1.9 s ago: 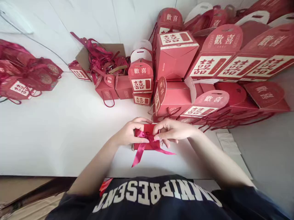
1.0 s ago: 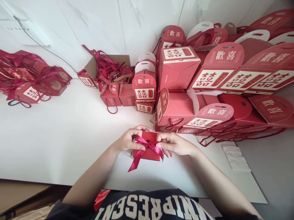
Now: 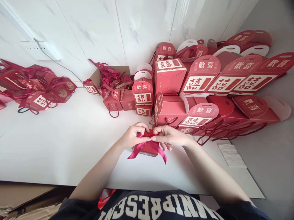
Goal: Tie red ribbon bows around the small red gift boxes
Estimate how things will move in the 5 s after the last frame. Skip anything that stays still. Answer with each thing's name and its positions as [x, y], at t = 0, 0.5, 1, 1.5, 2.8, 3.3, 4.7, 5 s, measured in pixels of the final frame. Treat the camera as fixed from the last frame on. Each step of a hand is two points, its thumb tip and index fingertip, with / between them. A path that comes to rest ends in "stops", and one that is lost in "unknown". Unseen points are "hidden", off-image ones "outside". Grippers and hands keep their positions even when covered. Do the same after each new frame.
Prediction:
small red gift box with ribbon bow: [147, 144] [148, 143] [149, 141] [151, 142] [151, 139] stops
left hand: [151, 139]/[138, 138] [152, 142]/[138, 139] [140, 153]/[134, 160] [139, 155]/[133, 160] [148, 141]/[138, 140] [145, 137]/[139, 142] [145, 132]/[140, 138] [144, 130]/[139, 138]
right hand: [151, 139]/[157, 141] [154, 139]/[160, 140] [156, 137]/[160, 142] [156, 136]/[163, 140] [157, 134]/[162, 140] [160, 134]/[165, 141] [168, 154]/[169, 155] [158, 157]/[156, 156]

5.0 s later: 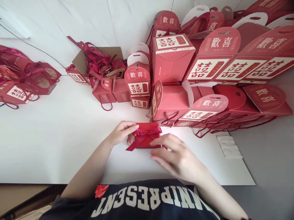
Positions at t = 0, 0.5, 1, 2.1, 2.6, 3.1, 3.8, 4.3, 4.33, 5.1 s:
left hand: [139, 126]/[135, 135] [146, 131]/[135, 134] [147, 132]/[135, 134] [152, 138]/[140, 134] [151, 140]/[139, 135] [150, 140]/[138, 135] [148, 140]/[135, 136] [142, 132]/[134, 138] [142, 132]/[134, 138] [139, 128]/[138, 124]
right hand: [155, 158]/[152, 156] [147, 163]/[138, 160] [166, 154]/[163, 154] [161, 155]/[163, 163] [155, 138]/[158, 139] [157, 133]/[163, 139] [159, 132]/[163, 138] [158, 134]/[164, 139] [159, 134]/[164, 139] [162, 139]/[164, 147]

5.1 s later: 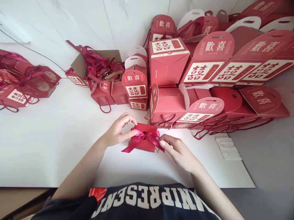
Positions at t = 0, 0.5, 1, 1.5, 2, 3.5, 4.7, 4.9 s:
left hand: [137, 131]/[136, 127] [143, 136]/[144, 135] [141, 137]/[142, 136] [135, 131]/[135, 130] [136, 133]/[133, 137] [137, 131]/[127, 139] [141, 130]/[128, 136] [141, 130]/[127, 135]
right hand: [160, 142]/[162, 150] [154, 149]/[155, 156] [155, 153]/[156, 159] [165, 141]/[164, 139] [153, 135]/[155, 139] [155, 135]/[161, 143] [158, 149]/[164, 157] [160, 151]/[166, 158]

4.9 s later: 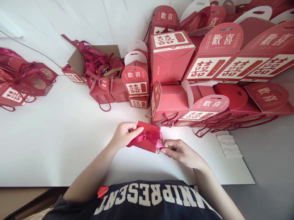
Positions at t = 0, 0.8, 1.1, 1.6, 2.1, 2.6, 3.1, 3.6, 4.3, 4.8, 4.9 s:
small red gift box with ribbon bow: [147, 137] [148, 136] [147, 137] [148, 138] [147, 138] [127, 136] [67, 130] [3, 101] [10, 100] stops
red gift box with rounded flaps: [170, 102] [170, 102] [170, 102] [170, 102] [170, 102] [170, 102] [170, 102] [170, 102] [169, 102] [134, 131] [129, 149]
left hand: [142, 128]/[128, 134] [142, 128]/[132, 135] [146, 132]/[132, 135] [149, 136]/[133, 136] [147, 138]/[135, 137] [132, 139]/[111, 116] [86, 130]/[67, 119] [62, 102]/[29, 96] [166, 105]/[147, 109] [112, 111]/[95, 128] [117, 124]/[102, 136]
right hand: [161, 149]/[168, 156] [133, 161]/[129, 150] [140, 176]/[136, 172] [161, 148]/[158, 136] [165, 144]/[160, 132] [152, 170]/[144, 154] [153, 158]/[148, 153] [157, 154]/[152, 149] [184, 93]/[195, 97] [185, 149]/[180, 135] [172, 159]/[162, 146]

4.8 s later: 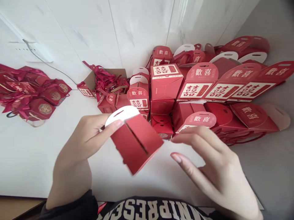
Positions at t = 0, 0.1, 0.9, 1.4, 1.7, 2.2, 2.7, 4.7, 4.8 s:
red gift box with rounded flaps: [136, 139] [130, 156] [140, 146] [142, 147] [140, 146] [140, 147] [141, 146] [140, 142] [140, 142]
left hand: [120, 122]/[105, 135] [123, 133]/[109, 142] [145, 138]/[144, 126] [146, 144]/[146, 126] [135, 134]/[141, 122] [139, 134]/[144, 132] [139, 137]/[142, 136] [105, 74]/[104, 73] [98, 69]/[97, 67]
right hand: [177, 155]/[173, 144] [167, 164]/[159, 153] [139, 158]/[143, 149] [160, 156]/[162, 151] [156, 153]/[154, 145] [147, 156]/[147, 140] [145, 158]/[143, 142] [155, 155]/[150, 148] [155, 156]/[149, 149]

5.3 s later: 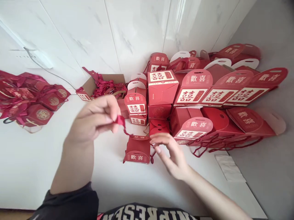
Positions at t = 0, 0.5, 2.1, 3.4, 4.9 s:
red satin ribbon: [123, 124] [140, 136] [167, 137] [151, 147] [152, 133]
left hand: [117, 118]/[111, 120] [137, 131]/[139, 130] [137, 151]/[135, 162] [148, 149]/[146, 153] [149, 131]/[146, 135]
right hand: [158, 148]/[153, 142] [145, 140]/[148, 148] [199, 126]/[208, 140] [146, 139]/[156, 150] [147, 140]/[153, 139]

